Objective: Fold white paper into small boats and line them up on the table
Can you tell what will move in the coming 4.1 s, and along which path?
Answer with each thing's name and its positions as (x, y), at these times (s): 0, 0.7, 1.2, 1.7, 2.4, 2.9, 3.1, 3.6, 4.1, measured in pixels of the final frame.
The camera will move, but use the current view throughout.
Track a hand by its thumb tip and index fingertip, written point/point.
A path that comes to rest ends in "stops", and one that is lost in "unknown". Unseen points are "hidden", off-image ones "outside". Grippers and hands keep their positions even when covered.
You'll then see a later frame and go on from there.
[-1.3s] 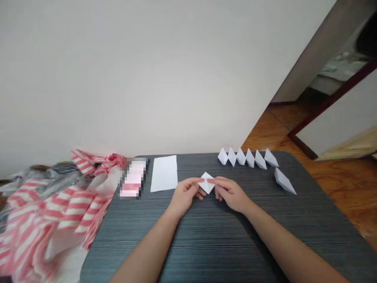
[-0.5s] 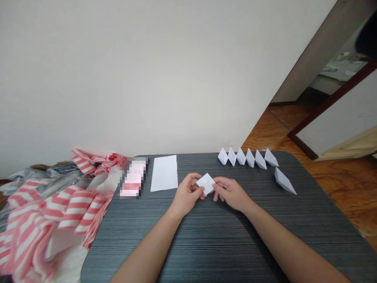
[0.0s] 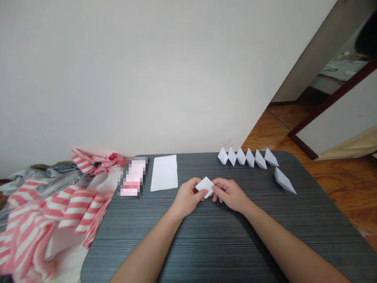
left hand: (207, 191)/(206, 188) (209, 193)/(207, 196) (210, 196)/(206, 200) (209, 193)/(208, 196) (208, 189)/(207, 191) (208, 190)/(207, 190) (209, 192)/(208, 189) (208, 189)/(208, 190) (203, 184)/(206, 195)

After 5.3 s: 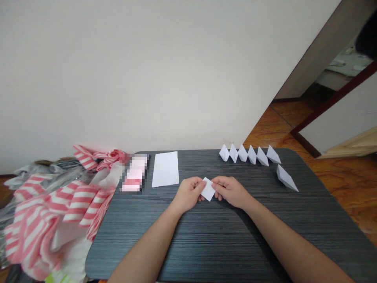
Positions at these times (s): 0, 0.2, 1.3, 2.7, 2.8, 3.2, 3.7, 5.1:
left hand: (206, 183)/(207, 190) (207, 184)/(205, 192) (204, 180)/(205, 186) (205, 181)/(211, 185) (206, 182)/(212, 184) (206, 182)/(212, 183) (208, 185)/(212, 184) (209, 186)/(210, 190)
right hand: (213, 186)/(209, 189) (212, 187)/(210, 190) (212, 194)/(210, 188) (215, 183)/(214, 187) (215, 182)/(214, 187) (215, 181)/(214, 186) (216, 182)/(214, 185) (214, 185)/(210, 181)

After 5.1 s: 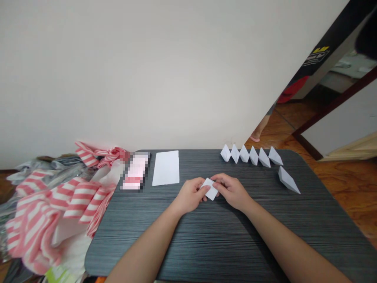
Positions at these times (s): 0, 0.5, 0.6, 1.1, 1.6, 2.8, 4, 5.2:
right hand: (215, 185)/(211, 181) (213, 186)/(217, 196) (213, 186)/(217, 196) (212, 190)/(214, 194) (213, 193)/(212, 194) (215, 186)/(218, 197) (212, 189)/(215, 196) (214, 186)/(215, 192)

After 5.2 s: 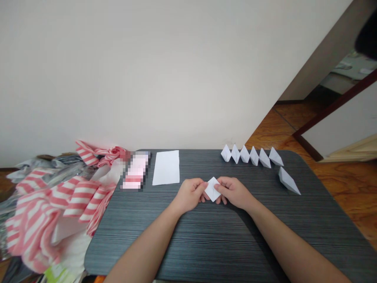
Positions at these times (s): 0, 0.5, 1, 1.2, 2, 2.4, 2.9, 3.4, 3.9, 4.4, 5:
left hand: (208, 183)/(208, 194) (210, 186)/(209, 194) (210, 185)/(210, 192) (209, 184)/(208, 191) (208, 183)/(208, 192) (206, 181)/(206, 190) (209, 185)/(207, 192) (211, 187)/(211, 191) (212, 188)/(214, 188) (209, 184)/(210, 189) (209, 185)/(208, 191)
right hand: (214, 186)/(215, 192) (212, 188)/(214, 197) (213, 188)/(215, 197) (212, 188)/(215, 196) (214, 185)/(218, 196) (216, 184)/(220, 194) (215, 185)/(217, 195) (219, 186)/(209, 184) (219, 184)/(215, 185) (217, 185)/(212, 176) (216, 186)/(211, 181)

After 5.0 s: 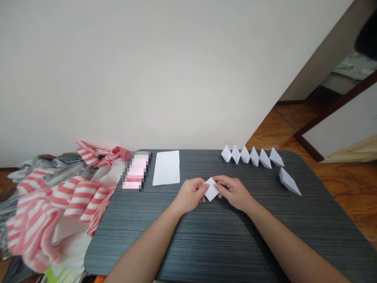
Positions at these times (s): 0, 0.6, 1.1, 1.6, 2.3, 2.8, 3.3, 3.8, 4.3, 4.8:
right hand: (216, 186)/(211, 181) (215, 188)/(207, 183) (215, 193)/(208, 189) (215, 193)/(208, 192) (215, 187)/(213, 187) (215, 187)/(211, 183) (215, 187)/(218, 196) stops

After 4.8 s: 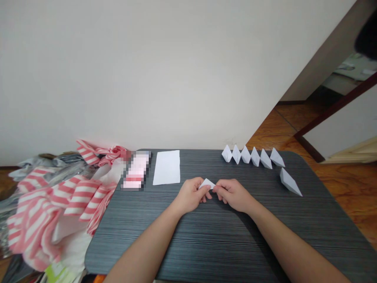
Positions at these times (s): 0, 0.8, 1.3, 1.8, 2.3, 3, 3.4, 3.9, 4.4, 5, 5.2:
right hand: (215, 188)/(219, 198) (217, 185)/(221, 195) (216, 186)/(220, 195) (216, 186)/(221, 195) (217, 185)/(219, 192) (215, 188)/(217, 197) (215, 187)/(217, 196) (217, 183)/(218, 192) (214, 186)/(218, 194) (216, 187)/(216, 192) (216, 187)/(215, 186)

